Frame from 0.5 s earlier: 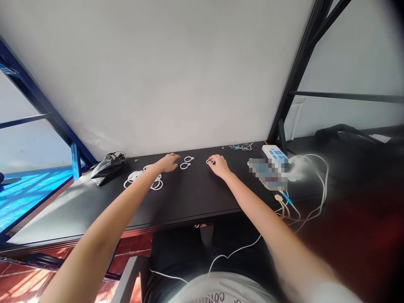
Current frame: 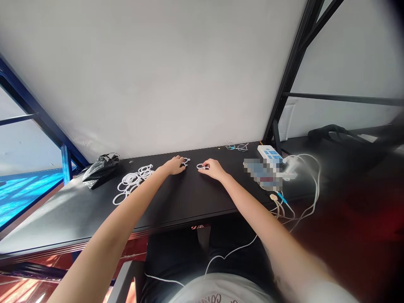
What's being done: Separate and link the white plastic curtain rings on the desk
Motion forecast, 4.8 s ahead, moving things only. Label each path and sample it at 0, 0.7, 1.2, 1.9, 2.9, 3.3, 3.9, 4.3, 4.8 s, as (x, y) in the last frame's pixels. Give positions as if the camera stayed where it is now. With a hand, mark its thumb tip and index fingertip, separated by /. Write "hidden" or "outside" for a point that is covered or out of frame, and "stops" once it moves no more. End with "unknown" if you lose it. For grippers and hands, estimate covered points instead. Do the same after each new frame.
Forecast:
pair of white curtain rings: (185, 162) (182, 165) (182, 170) (188, 172) (189, 170) (187, 171) (190, 172) (191, 168) (191, 172)
pair of white curtain rings: (203, 167) (198, 171) (194, 175) (193, 169) (195, 171) (195, 165) (193, 171) (194, 168) (193, 172)
left hand: (184, 167)/(185, 163) (182, 164)/(180, 164) (185, 163)/(181, 161) (191, 166)/(192, 165) (196, 172)/(196, 166) (191, 165)/(192, 165) (194, 169)/(187, 172) (192, 171)/(195, 170) (193, 175)/(191, 176)
right hand: (200, 171)/(202, 168) (198, 170)/(200, 171) (194, 181)/(195, 179) (193, 170)/(195, 167) (194, 167)/(196, 169) (195, 161)/(192, 170) (192, 170)/(193, 171) (191, 169)/(192, 170) (190, 169)/(190, 174)

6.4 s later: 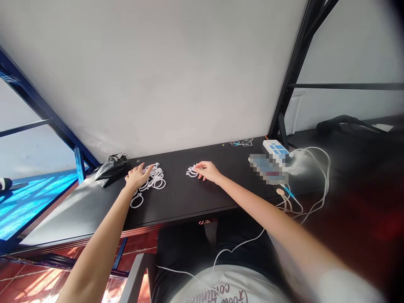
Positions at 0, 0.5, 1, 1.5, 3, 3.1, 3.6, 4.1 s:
pile of white curtain rings: (150, 179) (168, 176) (185, 176) (182, 175) (194, 167) stops
left hand: (152, 166)/(144, 163) (175, 167)/(173, 163) (190, 166)/(187, 164) (154, 198)/(150, 182) (194, 177)/(188, 156) (194, 177)/(190, 155) (197, 173)/(194, 160) (193, 168)/(194, 163)
right hand: (192, 170)/(194, 170) (192, 171)/(195, 170) (200, 167)/(202, 167) (194, 169)/(196, 163) (198, 173)/(199, 155) (196, 174)/(197, 155) (194, 169)/(194, 161) (201, 164)/(198, 161)

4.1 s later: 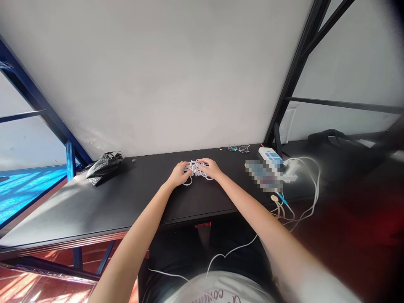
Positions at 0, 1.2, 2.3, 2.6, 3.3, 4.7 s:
left hand: (190, 170)/(192, 165) (190, 161)/(190, 164) (188, 164)/(193, 163) (189, 164)/(194, 163) (194, 165)/(195, 158) (193, 166)/(191, 165)
right hand: (199, 167)/(196, 163) (200, 163)/(199, 163) (194, 166)/(189, 162) (190, 169)/(188, 170) (195, 163)/(195, 167) (196, 163)/(195, 164)

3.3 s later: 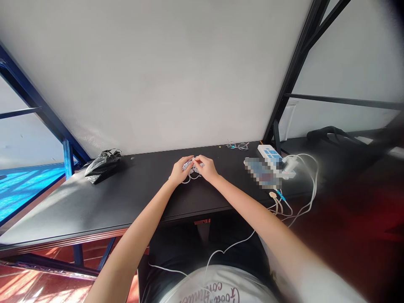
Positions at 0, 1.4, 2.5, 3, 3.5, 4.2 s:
white plastic curtain ring: hidden (185, 166) (158, 164) stops
left hand: (193, 163)/(194, 156) (192, 164)/(190, 163) (160, 166)/(158, 164) (181, 163)/(181, 161) (185, 165)/(186, 165) (195, 168)/(195, 164)
right hand: (194, 161)/(194, 164) (195, 160)/(194, 161) (202, 164)/(196, 163) (200, 166)/(196, 165) (200, 164)/(196, 163) (201, 154)/(201, 156)

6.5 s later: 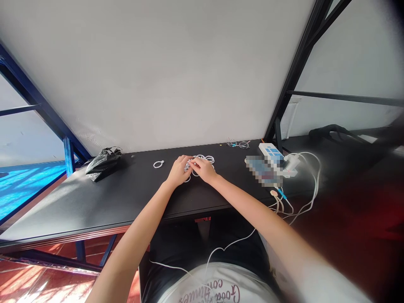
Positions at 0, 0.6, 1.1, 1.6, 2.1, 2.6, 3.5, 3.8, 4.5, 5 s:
white plastic curtain ring: hidden (188, 164) (188, 164) (188, 165) (188, 164) (189, 166) (168, 155) (153, 153) (157, 162) (155, 162)
left hand: (192, 165)/(195, 160) (189, 165)/(186, 169) (187, 166)/(182, 170) (188, 166)/(181, 170) (187, 166)/(183, 170) (192, 165)/(190, 168) (169, 155)/(163, 156) (158, 154)/(157, 155) (161, 166)/(161, 162) (173, 159)/(173, 158)
right hand: (190, 163)/(190, 166) (189, 164)/(189, 166) (188, 164)/(192, 170) (188, 165)/(192, 171) (188, 164)/(191, 171) (194, 160)/(198, 166) (209, 150)/(211, 157) (206, 151)/(209, 159) (207, 152)/(209, 159) (203, 157)/(205, 157)

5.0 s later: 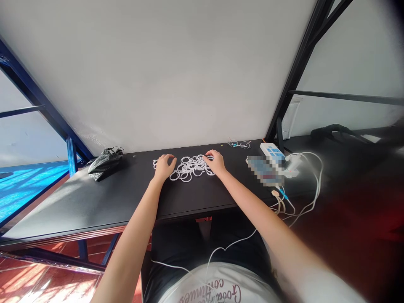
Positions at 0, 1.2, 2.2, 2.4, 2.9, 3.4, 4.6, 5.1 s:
left hand: (174, 159)/(174, 158) (192, 162)/(194, 157) (193, 163)/(194, 159) (195, 165)/(195, 162) (194, 165)/(194, 156) (194, 165)/(194, 163) (191, 164)/(193, 163) (191, 164)/(193, 163)
right hand: (204, 157)/(206, 157) (199, 158)/(198, 160) (201, 158)/(193, 158) (200, 158)/(193, 157) (199, 158)/(194, 157) (196, 159)/(194, 158) (193, 165)/(192, 154) (193, 165)/(192, 154)

